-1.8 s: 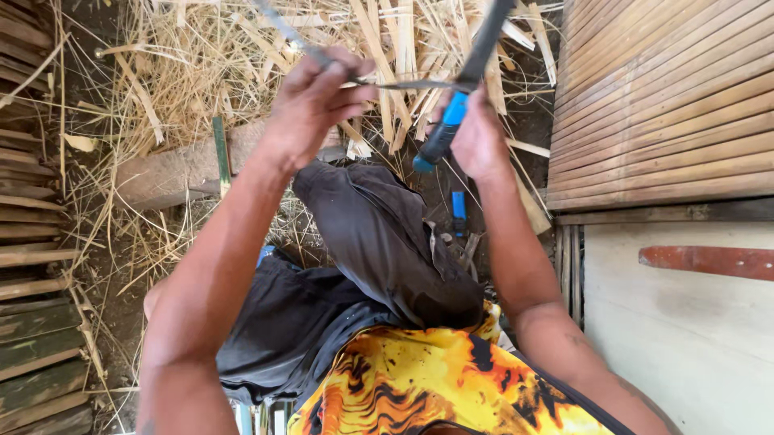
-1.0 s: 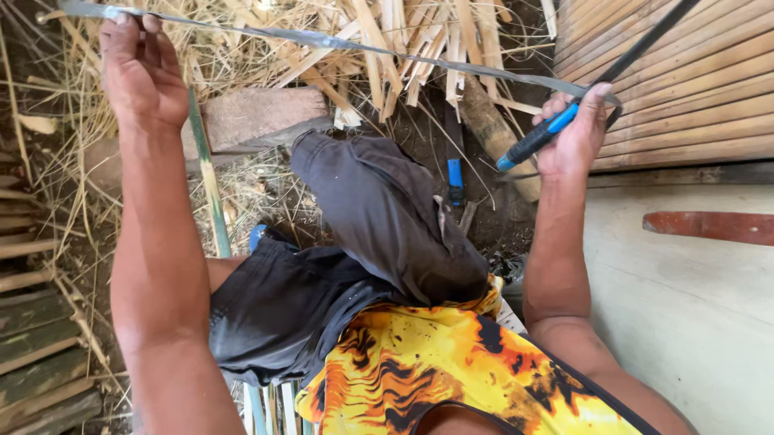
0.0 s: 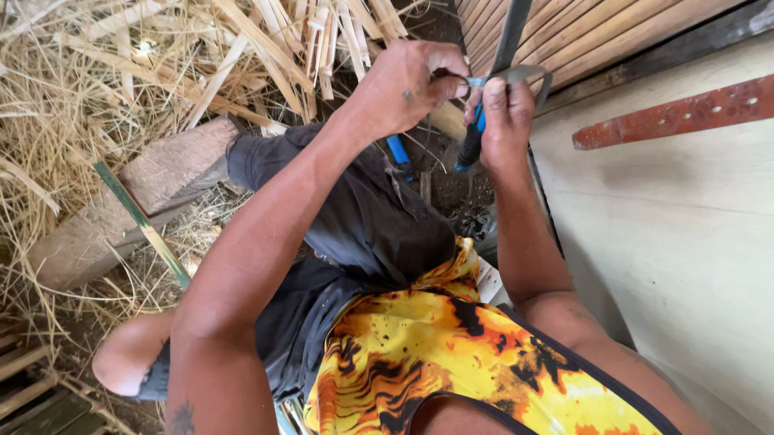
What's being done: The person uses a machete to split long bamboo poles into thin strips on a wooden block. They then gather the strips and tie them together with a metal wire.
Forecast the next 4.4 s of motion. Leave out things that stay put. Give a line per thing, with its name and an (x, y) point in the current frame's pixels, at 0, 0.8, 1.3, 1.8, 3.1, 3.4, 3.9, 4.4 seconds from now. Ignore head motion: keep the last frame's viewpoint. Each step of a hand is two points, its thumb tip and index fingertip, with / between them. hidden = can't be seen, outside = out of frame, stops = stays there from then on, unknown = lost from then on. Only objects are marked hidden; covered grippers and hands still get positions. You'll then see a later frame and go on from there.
machete with blue and black handle: (499, 69) (534, 122) (316, 85) outside stops
long gray tying strip: (508, 75) (258, 87) (87, 95) (42, 162) (83, 162) (86, 168) (86, 157) (91, 155)
left hand: (456, 88)/(459, 82) (346, 13)/(356, 9) (6, 94)/(30, 100) (68, 165)/(68, 184) (98, 171)/(79, 183) (103, 169)/(90, 173) (96, 168)/(81, 168) (96, 168)/(88, 164)
right hand: (506, 80)/(486, 86) (536, 140)/(501, 146) (364, 116)/(368, 101) (180, 96)/(175, 83) (88, 152)/(72, 154) (87, 165)/(69, 148) (93, 162)/(84, 149) (101, 154)/(115, 146)

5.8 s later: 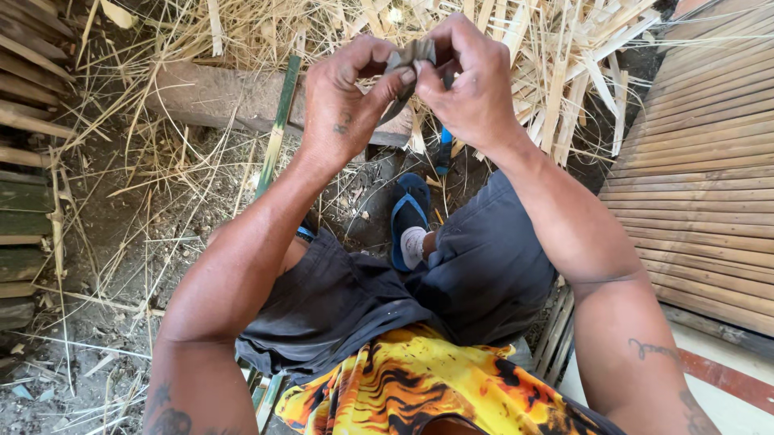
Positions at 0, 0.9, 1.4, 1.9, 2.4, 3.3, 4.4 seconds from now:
long gray tying strip: (409, 66) (340, 31) (489, 9) (531, 48) (507, 57) (455, 65) (315, 252)
single green bamboo strip: (271, 151) (271, 151) (271, 151) (271, 151) (203, 357) (249, 256) outside
right hand: (423, 61)/(429, 55) (499, 14)/(498, 21) (579, 39)/(585, 29) (527, 51)/(526, 51) (497, 49)/(500, 51) outside (309, 268)/(312, 267)

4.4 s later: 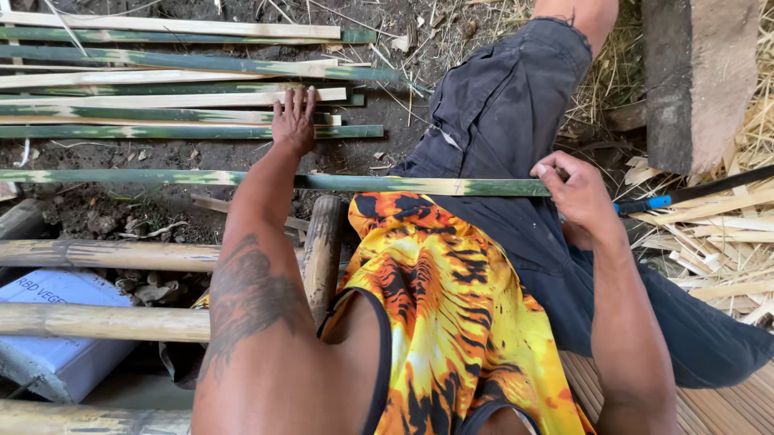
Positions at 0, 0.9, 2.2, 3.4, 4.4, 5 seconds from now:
long gray tying strip: (561, 173) (619, 171) (591, 157) (588, 165) (633, 165) (630, 164)
single green bamboo strip: (278, 180) (364, 185) (291, 196) (236, 194) hidden hidden
bundle of split bamboo strips: (169, 97) (255, 118) (313, 168) (249, 164) (331, 161) (363, 170)
left hand: (310, 128)/(310, 87) (416, 159)/(409, 118) (535, 192)/(545, 169) (332, 110)/(334, 72) (482, 177)/(491, 134) (506, 202)/(528, 169)
right hand: (539, 171)/(536, 172) (601, 157)/(576, 168) (566, 154)/(541, 157) (563, 167)/(537, 178) (610, 156)/(577, 157) (609, 157)/(567, 153)

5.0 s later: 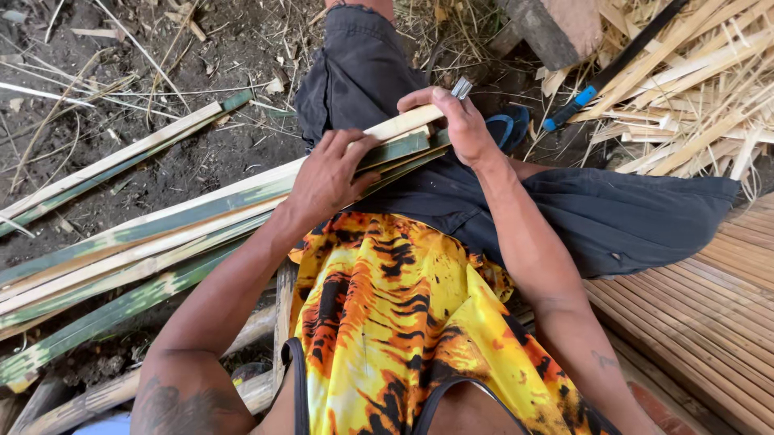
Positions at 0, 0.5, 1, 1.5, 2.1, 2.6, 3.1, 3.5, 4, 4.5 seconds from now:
long gray tying strip: (461, 88) (421, 102) (438, 111) (448, 122) (436, 131) (480, 141) (493, 121) (505, 103) hidden hidden
bundle of split bamboo strips: (200, 230) (109, 264) (87, 261) (320, 193) (303, 199) (315, 190) (155, 253) (196, 236) (251, 214) (368, 203)
left hand: (378, 178)/(377, 138) (368, 153)/(357, 123) (207, 120)/(193, 93) (255, 110)/(252, 99) (238, 121)/(238, 90) (403, 198)/(424, 169) (317, 160)/(310, 118) (272, 215)/(278, 164) (281, 195)/(275, 166) (337, 203)/(325, 177)
right hand: (438, 92)/(405, 104) (400, 105)/(373, 118) (417, 119)/(389, 136) (428, 125)/(401, 136) (423, 128)/(402, 131) (423, 135)/(394, 128) (444, 159)/(435, 140) (487, 141)/(478, 137) (404, 197)/(419, 155) (456, 158)/(445, 161)

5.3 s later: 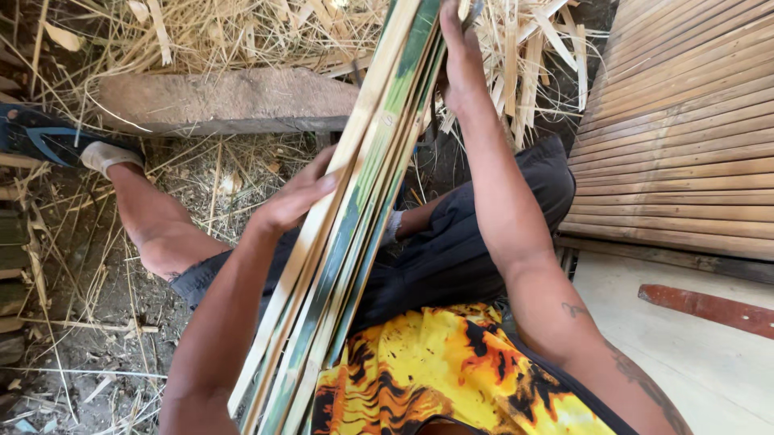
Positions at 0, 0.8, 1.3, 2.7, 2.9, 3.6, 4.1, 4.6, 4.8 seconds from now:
long gray tying strip: hidden hidden hidden (355, 152) (357, 169) (360, 173) (354, 179) (316, 168) (320, 186)
bundle of split bamboo strips: (348, 211) (337, 217) (332, 250) (327, 236) (343, 225) (336, 237) (331, 231) (316, 238) (316, 236)
left hand: (335, 190)/(338, 155) (336, 244)/(324, 213) (314, 194)/(349, 201) (325, 145)/(342, 149) (326, 139)/(346, 144) (325, 149)/(334, 153) (310, 156)/(325, 161) (315, 185)/(328, 187) (306, 189)/(320, 189)
right hand: (451, 19)/(429, 22) (368, 130)/(346, 116) (417, 134)/(386, 126) (366, 51)/(364, 52) (425, 149)/(428, 124) (424, 195)/(418, 208) (402, 208)/(409, 225) (322, 166)/(330, 182) (342, 189)/(354, 198)

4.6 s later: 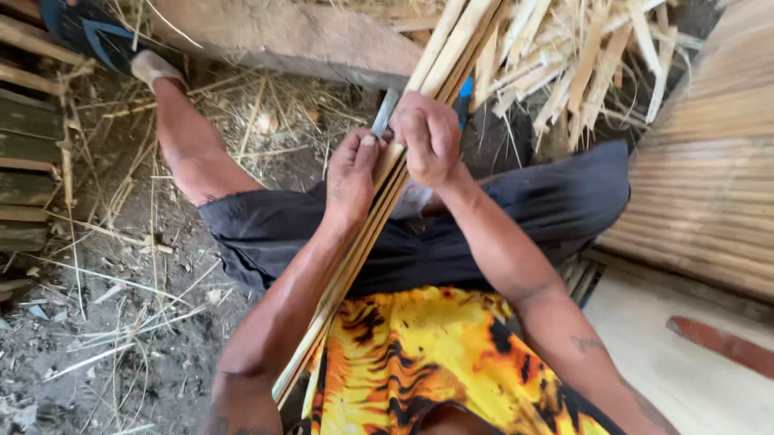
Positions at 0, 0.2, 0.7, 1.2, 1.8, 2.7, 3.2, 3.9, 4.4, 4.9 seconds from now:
long gray tying strip: (385, 115) (387, 135) (424, 136) (434, 140) (426, 130) (433, 144) (463, 165) (451, 170) (430, 160) (453, 153)
bundle of split bamboo strips: (385, 187) (389, 185) (389, 201) (406, 162) (406, 157) (396, 194) (415, 201) (410, 204) (401, 203) (403, 199)
left hand: (376, 135)/(388, 139) (368, 137)/(381, 139) (399, 163)/(410, 153) (420, 140)/(420, 133) (392, 137)/(403, 120) (417, 139)/(411, 137) (440, 158)/(440, 169) (444, 170)/(417, 166) (408, 157)/(412, 148) (426, 156)/(436, 145)
right hand: (399, 113)/(399, 133) (416, 141)/(424, 154) (372, 101)/(377, 103) (428, 153)/(430, 128) (456, 110)/(454, 121) (451, 150)/(461, 173) (489, 179)/(485, 196) (490, 176)/(480, 203) (437, 179)/(433, 169) (443, 156)/(449, 140)

